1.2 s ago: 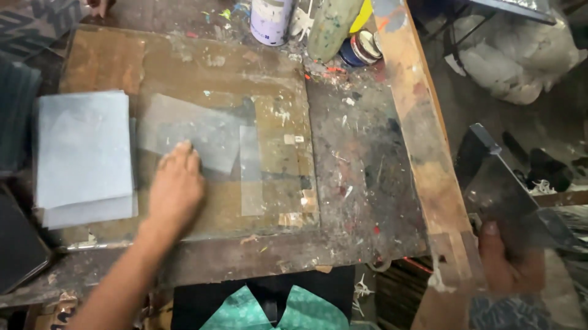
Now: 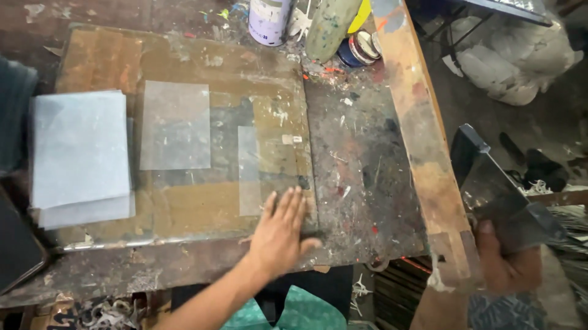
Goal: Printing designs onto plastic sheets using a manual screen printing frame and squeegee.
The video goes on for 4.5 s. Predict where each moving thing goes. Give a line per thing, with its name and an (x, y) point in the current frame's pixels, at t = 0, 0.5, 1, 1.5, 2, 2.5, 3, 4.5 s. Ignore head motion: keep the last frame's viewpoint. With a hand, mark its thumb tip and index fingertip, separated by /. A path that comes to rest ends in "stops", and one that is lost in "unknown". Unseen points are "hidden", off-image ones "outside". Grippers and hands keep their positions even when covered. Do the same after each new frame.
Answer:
wooden screen printing frame: (430, 147) (329, 153) (327, 164) (329, 154) (329, 154) (366, 133) hidden (381, 136)
flat squeegee: (496, 192) (373, 186) (292, 202) (276, 200) (285, 247) (414, 213) hidden (431, 180)
translucent plastic sheet: (267, 171) (266, 154) (264, 135) (262, 110) hidden hidden hidden (99, 26)
left hand: (319, 242)/(302, 194) (208, 209)/(213, 172) (228, 188)/(215, 176) (260, 226)/(256, 202) (224, 222)/(205, 200) (338, 235)/(326, 208) (179, 155)/(174, 157) (286, 217)/(278, 202)
right hand: (481, 223)/(490, 211) (389, 202)/(387, 184) (317, 214)/(306, 197) (305, 220)/(286, 198) (313, 259)/(298, 241) (418, 244)/(432, 231) unknown

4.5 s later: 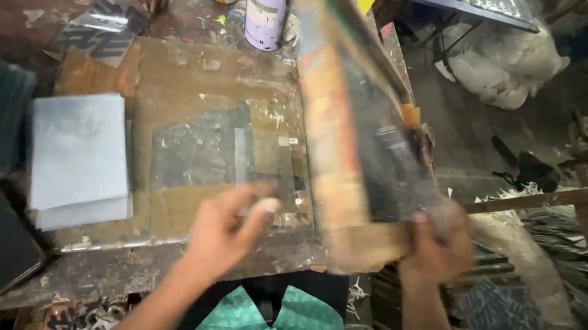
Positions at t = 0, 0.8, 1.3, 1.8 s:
wooden screen printing frame: (367, 138) (320, 166) (320, 166) (340, 145)
flat squeegee: (412, 174) (270, 151) (272, 244) (329, 225)
left hand: (276, 210)/(269, 198) (259, 164)/(254, 145) (259, 268)/(250, 239) (235, 218)/(228, 188)
right hand: (420, 212)/(433, 200) (287, 170)/(277, 154) (300, 260)/(281, 239) (349, 243)/(345, 223)

